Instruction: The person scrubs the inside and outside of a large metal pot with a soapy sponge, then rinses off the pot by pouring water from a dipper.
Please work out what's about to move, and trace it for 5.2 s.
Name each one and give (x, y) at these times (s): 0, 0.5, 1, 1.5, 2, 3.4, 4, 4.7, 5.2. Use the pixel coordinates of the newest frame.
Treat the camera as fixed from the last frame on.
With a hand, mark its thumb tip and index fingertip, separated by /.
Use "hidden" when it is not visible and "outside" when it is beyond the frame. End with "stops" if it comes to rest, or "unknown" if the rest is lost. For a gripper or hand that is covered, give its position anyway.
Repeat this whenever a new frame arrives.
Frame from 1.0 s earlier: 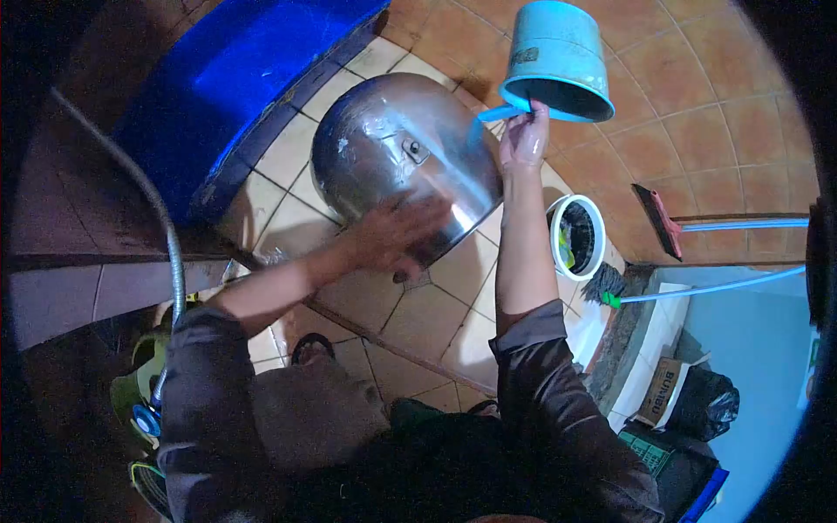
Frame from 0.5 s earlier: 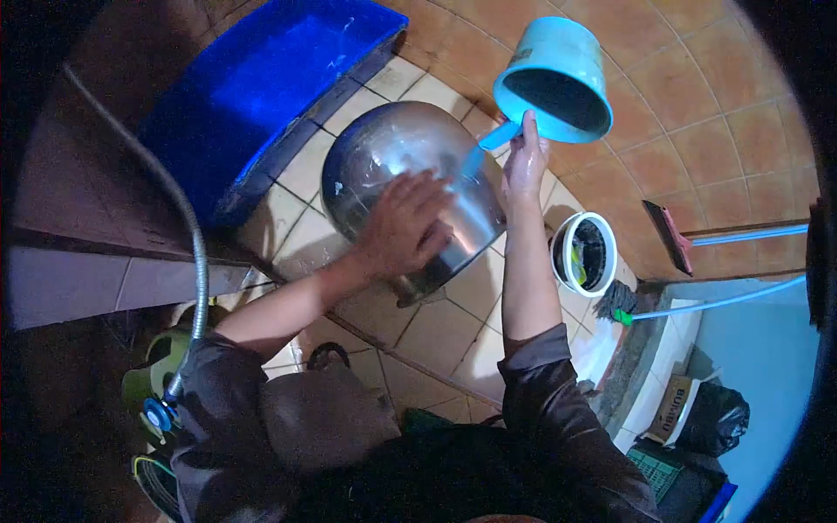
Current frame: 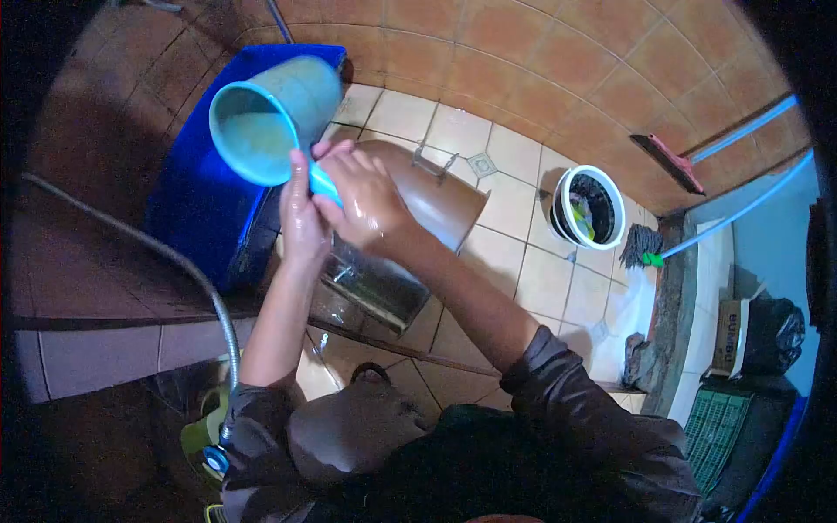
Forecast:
large steel pot: (386, 238) (393, 229) (450, 206) (414, 191) stops
light blue plastic dipper: (275, 120) (209, 174) (227, 197) (236, 161) (300, 76) (186, 187) (216, 160) (537, 82) (531, 87)
left hand: (290, 156)/(330, 144) (226, 166)/(233, 181) (228, 187)/(239, 203) (229, 171)/(247, 181) (321, 111)/(306, 115) (220, 196)/(210, 197) (211, 164)/(237, 183) (504, 170)/(501, 152) (471, 120)/(466, 99)
right hand: (321, 203)/(323, 165) (405, 253)/(415, 237) (375, 223)/(380, 206) (382, 281)/(381, 267) (400, 121)/(391, 125) (462, 189)/(457, 191) (417, 160)/(413, 172) (543, 104)/(529, 103) (535, 101)/(578, 108)

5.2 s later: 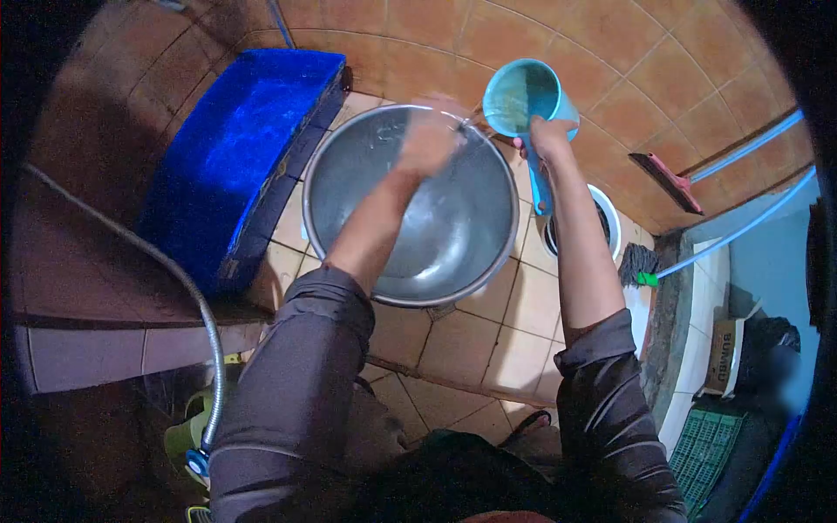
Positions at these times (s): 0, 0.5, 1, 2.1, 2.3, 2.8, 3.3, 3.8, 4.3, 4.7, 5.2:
large steel pot: (413, 207) (413, 207) (413, 207) (410, 204) (414, 210) (469, 266) (469, 261) (487, 242) (497, 252) (497, 254) (486, 261)
light blue plastic dipper: (528, 102) (397, 101) (407, 232) (203, 168) (206, 207) stops
left hand: (466, 134)/(462, 112) (326, 163)/(323, 135) (426, 290)/(400, 293) (209, 179)/(218, 185) (294, 150)/(310, 169) (466, 202)/(457, 200) (475, 177)/(475, 169) (485, 165)/(483, 153) (490, 180)/(506, 160) (495, 187)/(513, 167) (492, 187)/(502, 169)
right hand: (532, 116)/(577, 126) (410, 110)/(462, 86) (454, 229)/(470, 162) (401, 309)/(400, 288) (410, 318)/(402, 304) (422, 330)/(413, 315) (454, 258)/(454, 252) (444, 242)/(429, 235) (556, 266)/(543, 228) (567, 268)/(554, 231) (413, 249)/(394, 247)

